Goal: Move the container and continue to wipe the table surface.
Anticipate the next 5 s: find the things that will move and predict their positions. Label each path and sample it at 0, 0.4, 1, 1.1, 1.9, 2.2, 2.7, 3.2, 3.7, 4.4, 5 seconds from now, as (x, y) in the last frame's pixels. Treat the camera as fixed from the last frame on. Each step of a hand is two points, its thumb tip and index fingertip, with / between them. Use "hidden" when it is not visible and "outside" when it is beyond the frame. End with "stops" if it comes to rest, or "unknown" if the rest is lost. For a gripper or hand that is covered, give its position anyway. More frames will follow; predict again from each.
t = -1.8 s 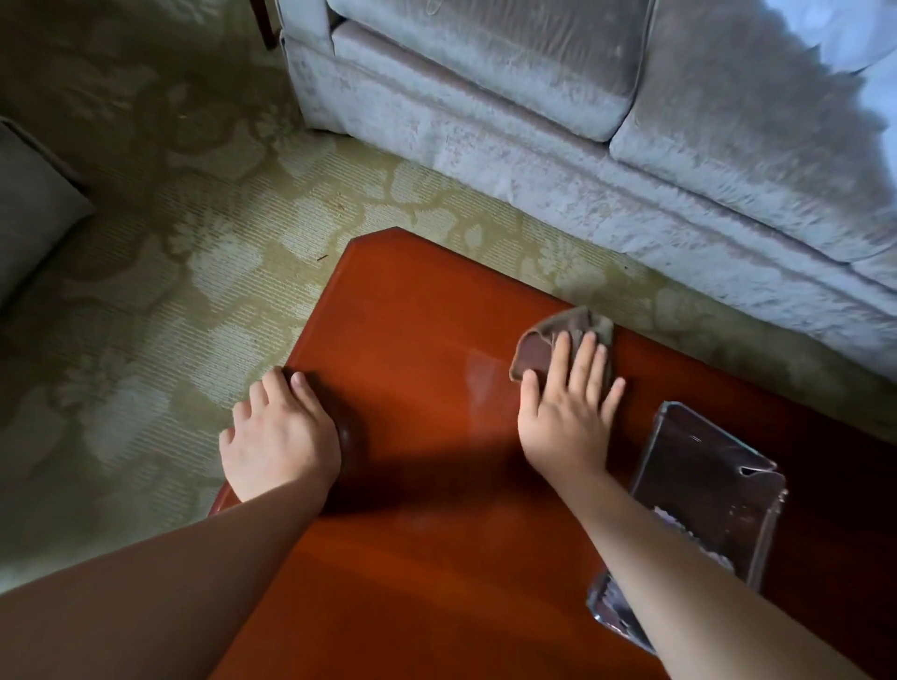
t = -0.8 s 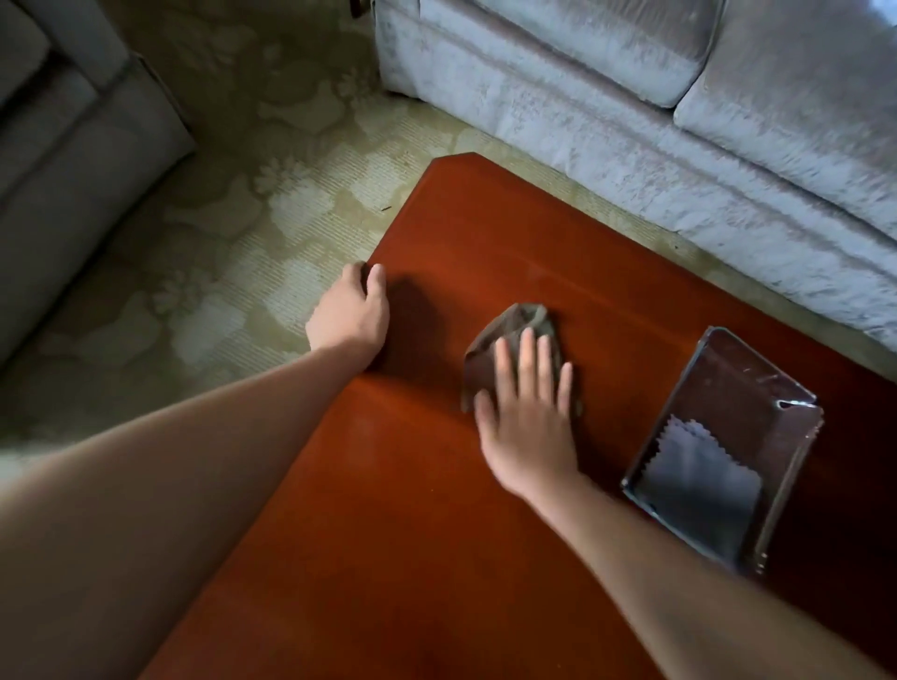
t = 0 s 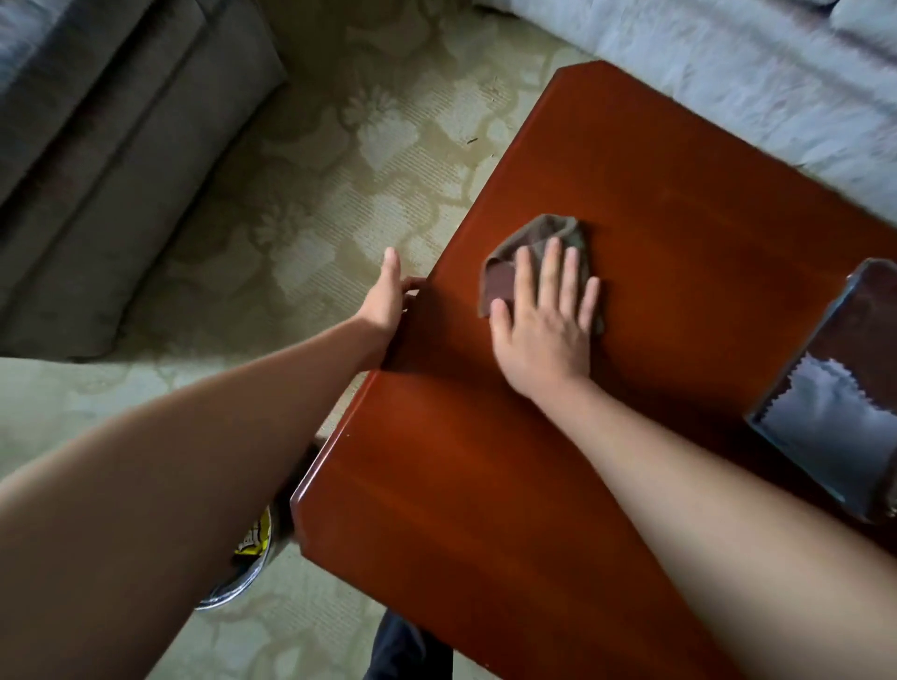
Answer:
brown-olive rag: (538, 266) (364, 477) (587, 285) (600, 279) (704, 163) (655, 240) (654, 508) outside outside outside outside
left hand: (389, 245)/(437, 291) (385, 275)/(428, 316) (404, 285)/(393, 319) (404, 286)/(391, 317) (483, 235)/(447, 232) (482, 232)/(445, 240) (522, 266)/(506, 225) (744, 305)/(730, 280) (855, 240)/(841, 216) outside outside
right hand: (498, 307)/(526, 256) (355, 525)/(338, 465) (569, 327)/(583, 277) (581, 317)/(599, 269) (680, 187)/(707, 147) (623, 276)/(645, 228) (632, 560)/(655, 494) outside outside outside outside

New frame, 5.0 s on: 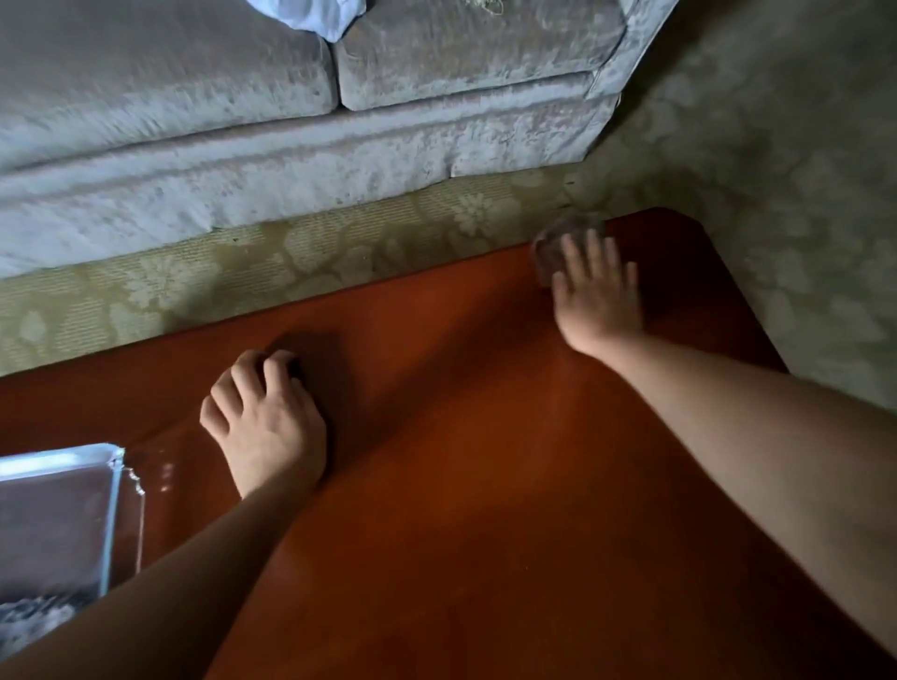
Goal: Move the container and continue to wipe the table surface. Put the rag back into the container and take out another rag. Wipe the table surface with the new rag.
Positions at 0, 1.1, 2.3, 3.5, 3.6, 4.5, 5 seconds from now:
brown-olive rag: (572, 250) (656, 242) outside outside outside (15, 525) (15, 525)
gray rag with zigzag edges: (31, 624) (31, 624) (31, 624) (31, 624) (31, 624) (71, 672) outside
left hand: (291, 387)/(285, 366) (296, 389)/(283, 366) (277, 557)/(289, 508) outside outside outside outside
right hand: (562, 275)/(573, 242) (636, 260)/(658, 231) outside outside outside outside/(73, 625) outside

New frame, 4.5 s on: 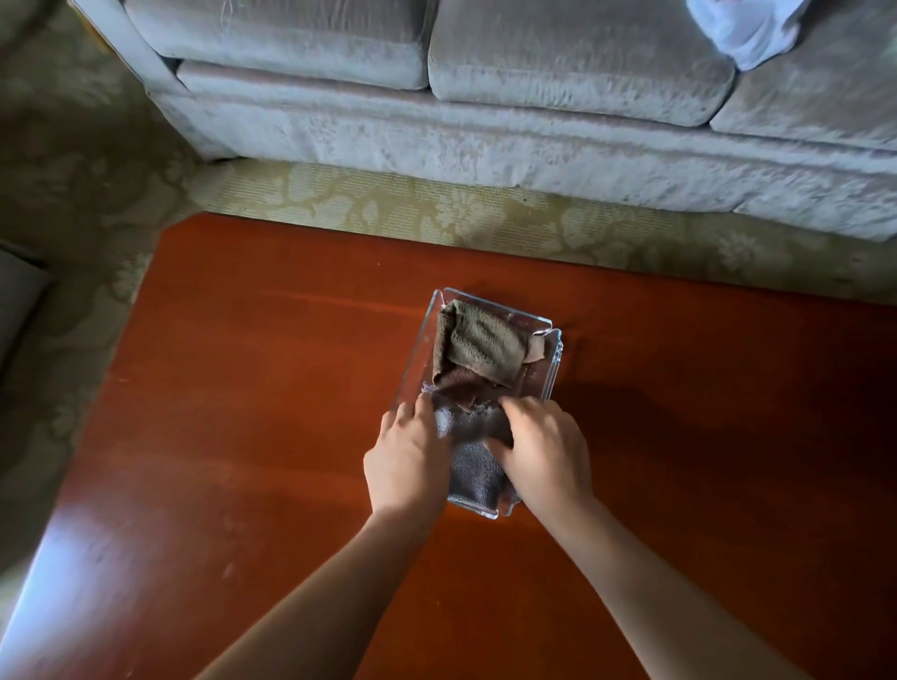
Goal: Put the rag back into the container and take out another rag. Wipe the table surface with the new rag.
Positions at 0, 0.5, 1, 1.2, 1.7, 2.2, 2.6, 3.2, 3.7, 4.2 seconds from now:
gray rag with zigzag edges: (472, 451) (448, 422) (304, 403) (334, 376) (285, 251) (334, 271) (190, 329) (312, 389) (225, 432) (309, 486)
left hand: (451, 428)/(431, 399) (420, 436)/(413, 424) (231, 379)/(216, 360) (161, 345)/(126, 331) (121, 319)/(136, 330) (113, 324)/(133, 332) (71, 389)/(123, 397) (77, 404)/(116, 404) (47, 483)/(78, 480) (46, 476)/(83, 469)
right hand: (489, 454)/(504, 424) (474, 415)/(493, 420) (290, 409)/(310, 374) (304, 393)/(341, 353) (259, 257)/(283, 221) (308, 287)/(350, 258) (157, 352)/(186, 304) (275, 406)/(323, 365) (192, 459)/(214, 402) (272, 509)/(312, 453)

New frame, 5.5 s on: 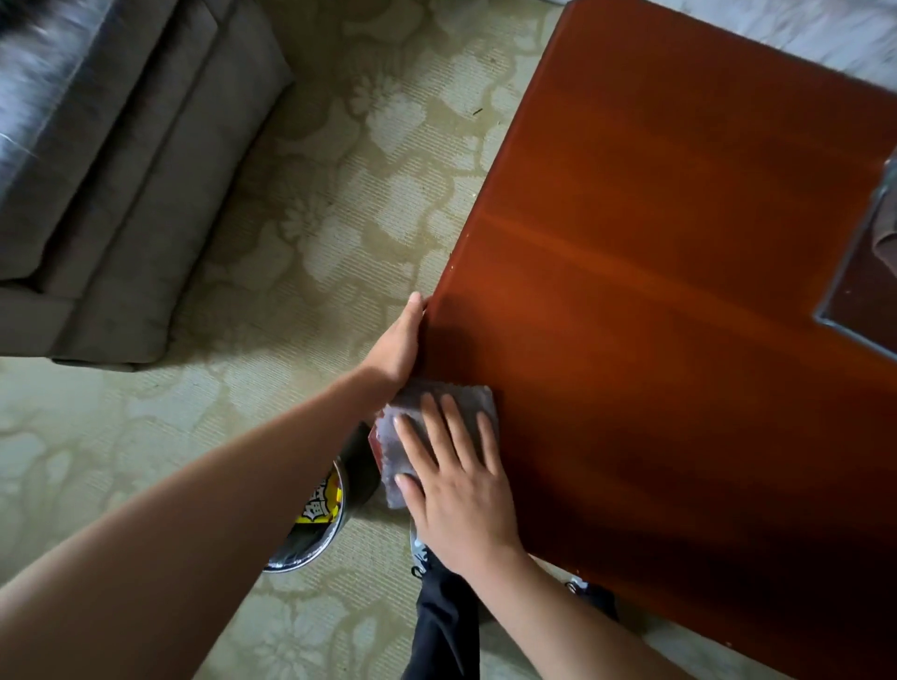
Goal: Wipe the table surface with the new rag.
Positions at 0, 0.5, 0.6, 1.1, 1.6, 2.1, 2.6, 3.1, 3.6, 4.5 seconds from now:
brown-olive rag: (886, 231) (886, 231) (886, 231) (886, 231) (886, 231) (886, 231) (886, 231) (886, 231) (822, 154) (635, 50)
gray rag with zigzag edges: (437, 442) (528, 497) (476, 475) (641, 525) (890, 561) (752, 389) (750, 510) (764, 513) stops
clear plastic container: (866, 273) (866, 273) (866, 273) (866, 273) (866, 273) (866, 273) (866, 273) outside (799, 204) (629, 90)
left hand: (413, 289)/(447, 304) (432, 302)/(430, 315) (431, 303)/(426, 311) (569, 369)/(545, 324) (661, 392)/(633, 349) (647, 390)/(619, 344) (648, 391)/(620, 347) (840, 302)/(807, 271) (720, 238)/(713, 242) (526, 156)/(511, 171)
right hand: (405, 474)/(412, 414) (491, 536)/(500, 469) (442, 514)/(448, 447) (610, 560)/(619, 495) (836, 569)/(871, 525) (715, 408)/(735, 357) (707, 524)/(733, 471) outside (846, 278)/(851, 274) (765, 243)/(764, 238)

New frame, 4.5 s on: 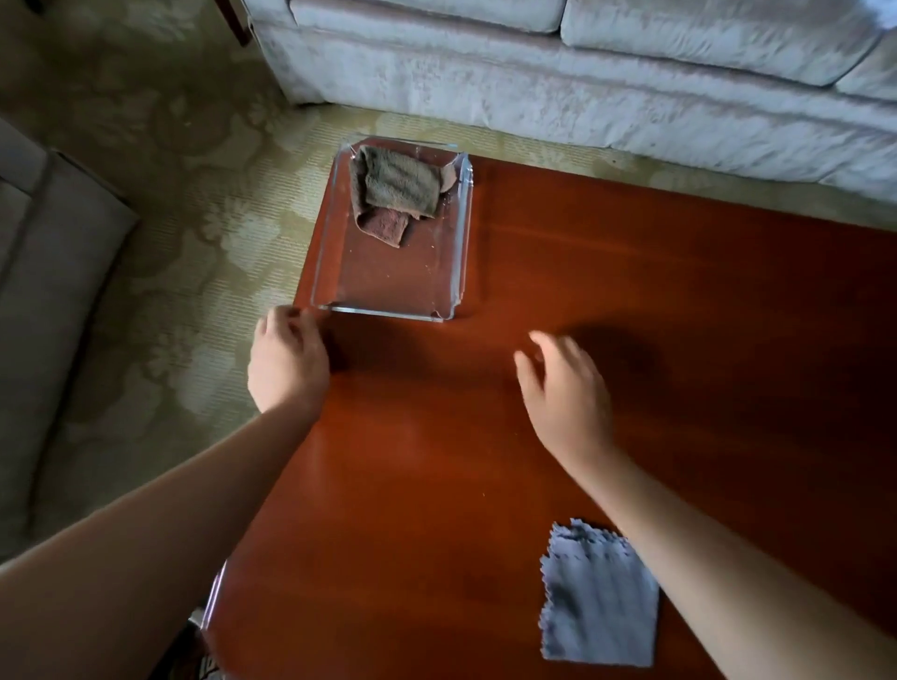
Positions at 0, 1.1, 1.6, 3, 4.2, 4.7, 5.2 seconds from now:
gray rag with zigzag edges: (600, 594) (522, 447) (642, 455) (566, 195) (747, 308) (541, 335) (637, 209)
left hand: (304, 311)/(303, 320) (429, 412)/(418, 384) (544, 316)/(538, 281) (563, 277)/(546, 254) (554, 331)/(557, 310) (468, 397)/(445, 374) (465, 399)/(442, 375)
right hand: (524, 352)/(535, 337) (499, 443)/(499, 392) (615, 459)/(619, 403) (543, 190)/(542, 159) (725, 306)/(728, 271) (517, 339)/(510, 294) (624, 201)/(635, 172)

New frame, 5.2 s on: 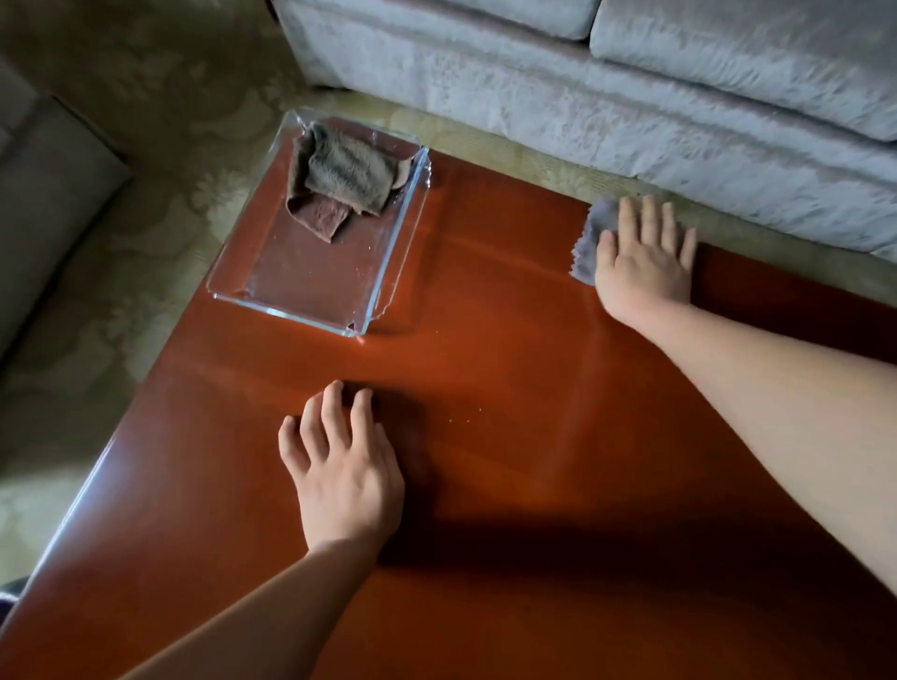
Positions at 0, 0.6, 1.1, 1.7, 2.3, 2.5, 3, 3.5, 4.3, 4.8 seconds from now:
gray rag with zigzag edges: (624, 245) (390, 650) outside outside outside outside outside outside (712, 578) (880, 612)
left hand: (368, 433)/(350, 399) (318, 473)/(339, 444) (186, 593)/(212, 539) (306, 625)/(325, 565) (344, 631)/(350, 568) (440, 661)/(431, 596) (568, 653)/(552, 595) (587, 546)/(574, 507) (602, 518)/(590, 478) (612, 518)/(587, 476)
right hand: (610, 233)/(632, 202) (367, 653)/(368, 575) outside/(282, 671) outside outside outside outside outside/(653, 647) (686, 577)/(700, 514) (835, 603)/(862, 554)

